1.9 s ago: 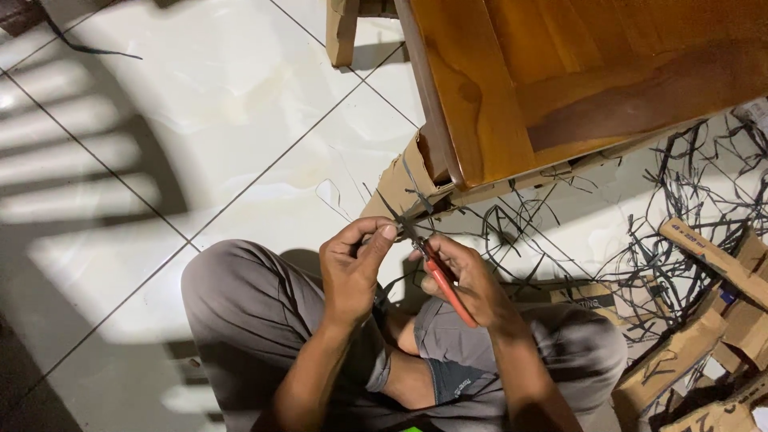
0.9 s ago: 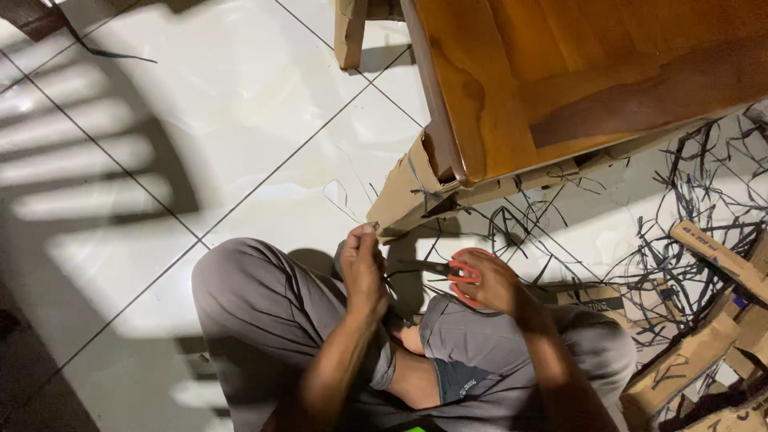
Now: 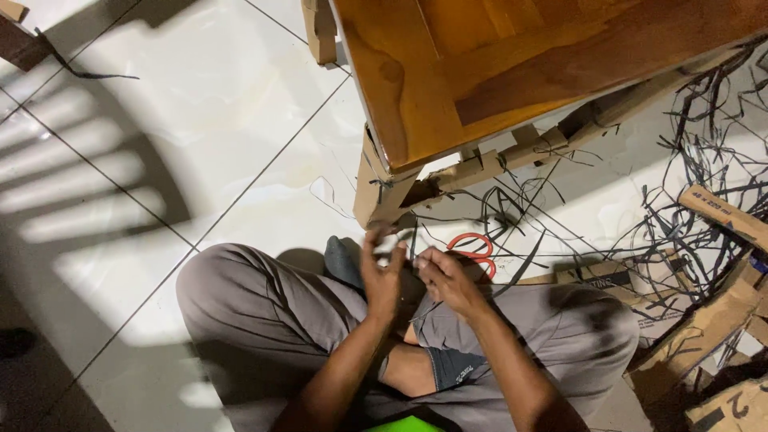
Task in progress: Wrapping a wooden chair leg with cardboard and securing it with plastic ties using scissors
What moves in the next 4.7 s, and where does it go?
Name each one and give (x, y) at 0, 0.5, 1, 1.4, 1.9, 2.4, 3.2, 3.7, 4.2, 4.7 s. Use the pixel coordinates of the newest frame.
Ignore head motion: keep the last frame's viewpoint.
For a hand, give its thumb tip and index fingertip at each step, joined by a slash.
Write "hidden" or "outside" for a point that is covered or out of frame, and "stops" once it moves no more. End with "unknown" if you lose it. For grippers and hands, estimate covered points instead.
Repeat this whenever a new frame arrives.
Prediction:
long black plastic tie: (413, 250) (413, 246) (424, 233) (424, 220) (411, 219) (410, 278) (397, 281) (400, 269) (402, 270) (408, 248)
left hand: (404, 241)/(381, 224) (405, 212)/(363, 185) (399, 215)/(372, 193) (397, 214)/(368, 193) (398, 211)/(368, 189) (396, 211)/(367, 196) (407, 214)/(352, 165) (399, 228)/(376, 176) (396, 223)/(369, 195) (395, 223)/(365, 197)
right hand: (419, 261)/(415, 264) (421, 255)/(413, 245) (415, 229)/(414, 226) (422, 216)/(429, 215) (407, 223)/(401, 230) (398, 232)/(392, 221) (393, 238)/(393, 235) (383, 238)/(386, 238) (390, 236)/(389, 233) (435, 229)/(429, 222)

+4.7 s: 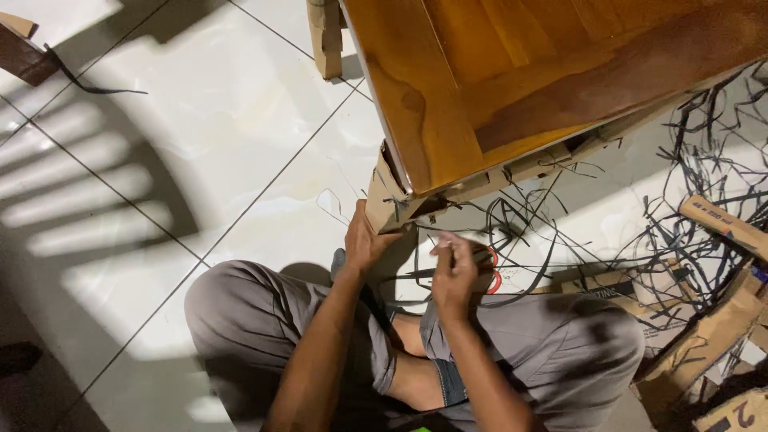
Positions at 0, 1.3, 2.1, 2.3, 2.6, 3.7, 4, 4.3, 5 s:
long black plastic tie: (418, 262) (403, 274) (400, 267) (400, 264) (397, 264) (363, 226) (390, 236) (391, 240) (395, 250)
left hand: (404, 236)/(374, 210) (398, 224)/(380, 205) (406, 226)/(385, 199) (405, 225)/(386, 199) (403, 228)/(369, 171) (347, 237)/(365, 234) (354, 245)/(373, 249) (353, 245)/(373, 252) (367, 257)/(386, 265)
right hand: (445, 243)/(438, 235) (374, 232)/(384, 198) (369, 235)/(375, 207) (352, 232)/(385, 214) (343, 236)/(366, 210) (365, 226)/(397, 242) (383, 252)/(407, 220) (414, 240)/(411, 230) (407, 256)/(402, 248)

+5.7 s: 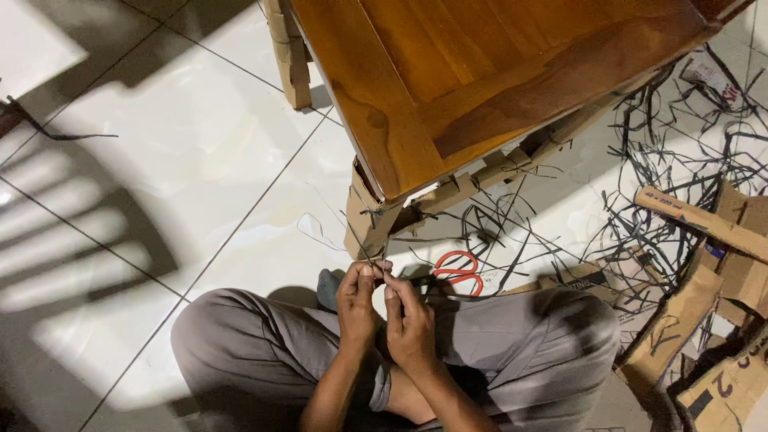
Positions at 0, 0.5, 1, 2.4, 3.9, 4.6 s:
long black plastic tie: (377, 269) (390, 294) (453, 318) (358, 249) (364, 247) (366, 258)
left hand: (368, 269)/(381, 278) (371, 266)/(382, 282) (369, 269)/(380, 283) (364, 269)/(369, 261) (366, 256)/(366, 261) (361, 258)/(360, 271)
right hand: (390, 293)/(384, 279) (404, 328)/(406, 326) (599, 301)/(592, 321) (362, 248)/(363, 255) (374, 251)/(373, 246) (386, 255)/(381, 244)

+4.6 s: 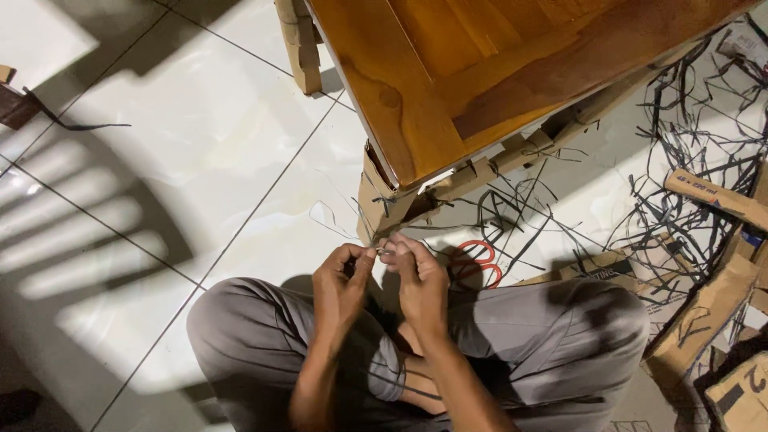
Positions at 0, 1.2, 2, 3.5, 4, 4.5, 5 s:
long black plastic tie: (378, 250) (372, 232) (376, 244) (391, 236) (381, 236) (378, 239) (375, 241)
left hand: (373, 250)/(371, 263) (346, 189)/(346, 213) (304, 209)/(326, 239) (387, 228)/(384, 232) (379, 237)/(381, 234) (388, 260)/(381, 255) (368, 246)/(364, 243)
right hand: (399, 246)/(393, 235) (398, 228)/(396, 246) (410, 216)/(410, 244) (406, 236)/(408, 249) (391, 237)/(389, 233) (379, 244)/(378, 243) (387, 242)/(382, 240)

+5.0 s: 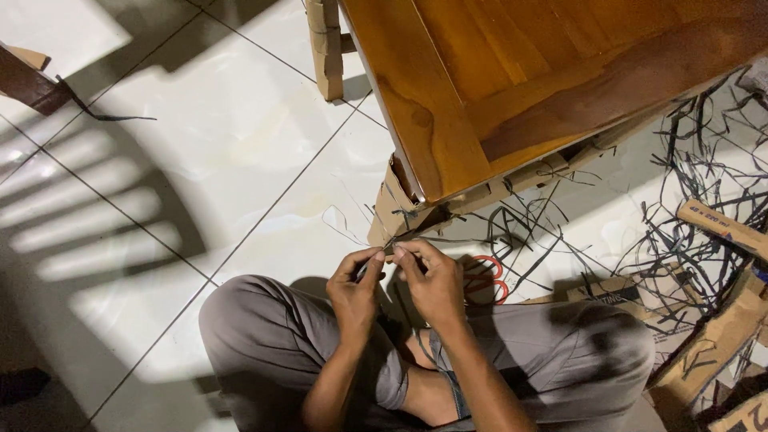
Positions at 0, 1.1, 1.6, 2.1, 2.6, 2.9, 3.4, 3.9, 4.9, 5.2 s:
long black plastic tie: (388, 250) (388, 243) (389, 239) (385, 237) (386, 239) (387, 240) (387, 239) (392, 244) (395, 258) (397, 268)
left hand: (380, 254)/(377, 251) (381, 242)/(383, 250) (381, 242)/(388, 252) (385, 248)/(389, 252) (378, 247)/(381, 246) (383, 250)/(385, 248) (386, 250)/(385, 247) (380, 242)/(381, 238) (374, 225)/(377, 229) (375, 233)/(377, 235)
right hand: (400, 252)/(395, 249) (391, 250)/(387, 252) (391, 245)/(392, 248) (394, 243)/(389, 242) (391, 249)/(388, 244) (393, 244)/(391, 244) (394, 243)/(390, 247) (408, 246)/(410, 247) (409, 287)/(393, 280) (405, 303)/(393, 293)

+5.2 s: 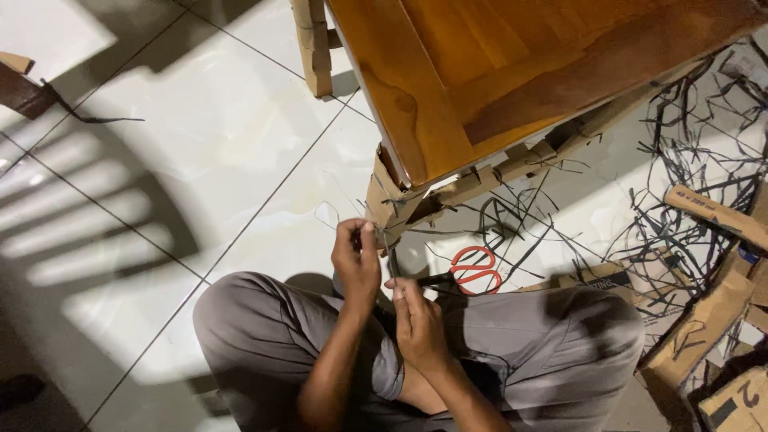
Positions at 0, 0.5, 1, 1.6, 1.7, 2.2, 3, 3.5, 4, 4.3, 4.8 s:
red-handled scissors: (462, 272) (462, 272) (464, 279) (457, 282) (456, 285) (459, 268) (432, 279) (417, 277) (418, 275) stops
long black plastic tie: (391, 259) (406, 256) (410, 261) (403, 259) (404, 259) (396, 251) (395, 253) stops
left hand: (367, 225)/(370, 228) (403, 256)/(406, 258) (395, 259)/(394, 254) (387, 261)/(391, 262) (388, 260)/(391, 262) (377, 256)/(378, 254) stops
right hand: (400, 293)/(388, 285) (472, 275)/(467, 269) (465, 291)/(465, 267) (478, 285)/(456, 272) (478, 289)/(459, 273) (460, 295)/(461, 262) (433, 292)/(430, 280) (416, 283)/(414, 274) stops

